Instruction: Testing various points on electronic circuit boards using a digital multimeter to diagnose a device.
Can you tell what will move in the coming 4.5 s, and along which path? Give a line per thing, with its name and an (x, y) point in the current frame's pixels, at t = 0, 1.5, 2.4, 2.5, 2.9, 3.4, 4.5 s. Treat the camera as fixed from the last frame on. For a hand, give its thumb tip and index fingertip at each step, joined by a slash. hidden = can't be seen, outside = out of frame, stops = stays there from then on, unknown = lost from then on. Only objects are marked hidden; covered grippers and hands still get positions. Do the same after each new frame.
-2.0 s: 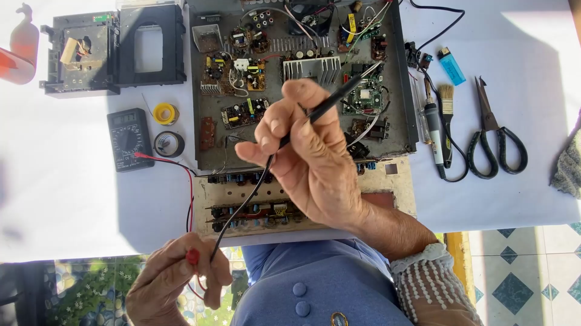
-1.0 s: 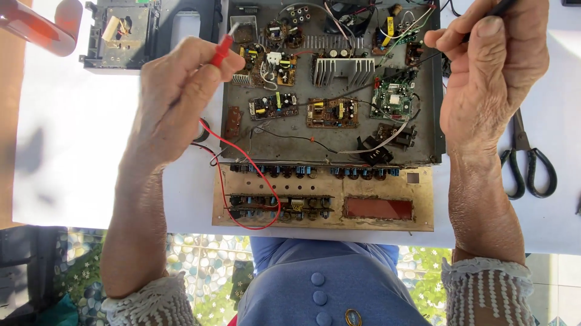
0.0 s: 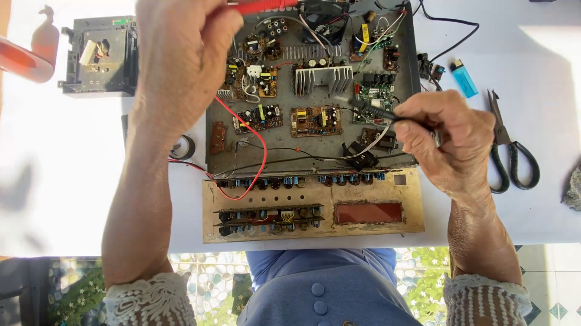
red multimeter probe: (254, 6) (253, 126) (268, 120) (272, 119) (280, 98) (304, 108) (298, 103)
black multimeter probe: (383, 113) (354, 109) (355, 118) (358, 114) (387, 82) (367, 98) (376, 109)
left hand: (232, 21)/(251, 16) (239, 127)/(247, 123) (257, 122)/(261, 119) (262, 121)/(265, 118) (270, 101)/(272, 98) (296, 109)/(297, 106) (291, 107)/(292, 104)
right hand: (401, 122)/(402, 114) (355, 112)/(352, 107) (350, 119)/(349, 111) (356, 115)/(358, 106) (402, 88)/(399, 81) (373, 101)/(371, 93) (368, 109)/(365, 100)

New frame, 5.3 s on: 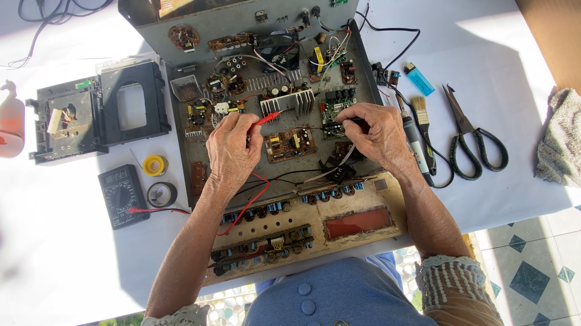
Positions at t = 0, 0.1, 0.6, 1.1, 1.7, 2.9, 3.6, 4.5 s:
red multimeter probe: (264, 120) (264, 119) (262, 117) (262, 116) (262, 116) (269, 120) (267, 113) (276, 101)
left hand: (256, 127)/(256, 124) (256, 126)/(256, 123) (253, 125)/(254, 122) (253, 125)/(253, 121) (253, 123)/(253, 120) (259, 127)/(259, 123) (258, 122)/(257, 118) (267, 112)/(266, 110)
right hand: (332, 130)/(329, 120) (331, 130)/(330, 120) (330, 130)/(329, 119) (329, 131)/(331, 118) (346, 141)/(335, 122) (335, 119)/(333, 113) (326, 125)/(327, 121) (322, 124)/(325, 121)

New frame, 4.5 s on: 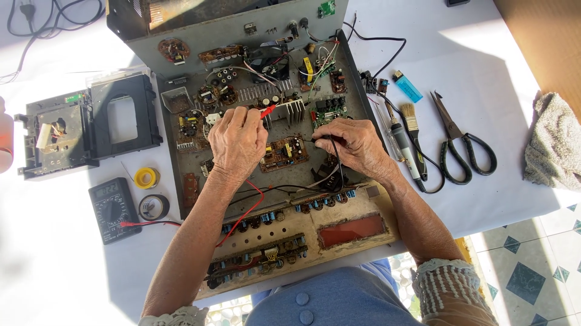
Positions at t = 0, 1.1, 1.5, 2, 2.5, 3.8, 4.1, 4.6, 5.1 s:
red multimeter probe: (266, 111) (269, 111) (270, 111) (268, 111) (270, 112) (271, 111) (264, 108) (249, 93) (241, 73)
black multimeter probe: (321, 138) (319, 137) (319, 139) (317, 139) (317, 141) (317, 139) (343, 110) (323, 103) (320, 100)
left hand: (257, 123)/(256, 121) (260, 125)/(259, 125) (261, 124)/(260, 126) (261, 124)/(259, 123) (261, 125)/(259, 123) (260, 123)/(261, 121) (256, 121)/(255, 120) (240, 103)/(239, 102) (233, 84)/(232, 80)
right hand: (311, 134)/(314, 131) (309, 138)/(309, 135) (306, 141)/(307, 137) (303, 147)/(304, 143) (306, 145)/(306, 142) (310, 139)/(309, 137) (339, 115)/(337, 110) (325, 103)/(324, 98) (313, 107)/(318, 94)

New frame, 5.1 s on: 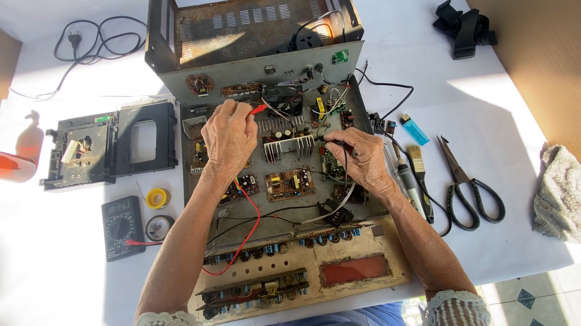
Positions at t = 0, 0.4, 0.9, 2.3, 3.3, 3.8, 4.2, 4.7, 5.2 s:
red multimeter probe: (257, 110) (253, 109) (251, 112) (266, 126) (273, 124) stops
black multimeter probe: (329, 139) (330, 139) (330, 143) (303, 101) stops
left hand: (249, 118)/(248, 115) (246, 117)/(244, 116) (243, 121)/(242, 118) (258, 132)/(258, 129) (266, 131)/(266, 128) stops
right hand: (322, 145)/(328, 133) (323, 148)/(330, 133) (321, 152)/(328, 140) (301, 97)/(304, 96) (301, 104)/(303, 89) (302, 99)/(300, 89) stops

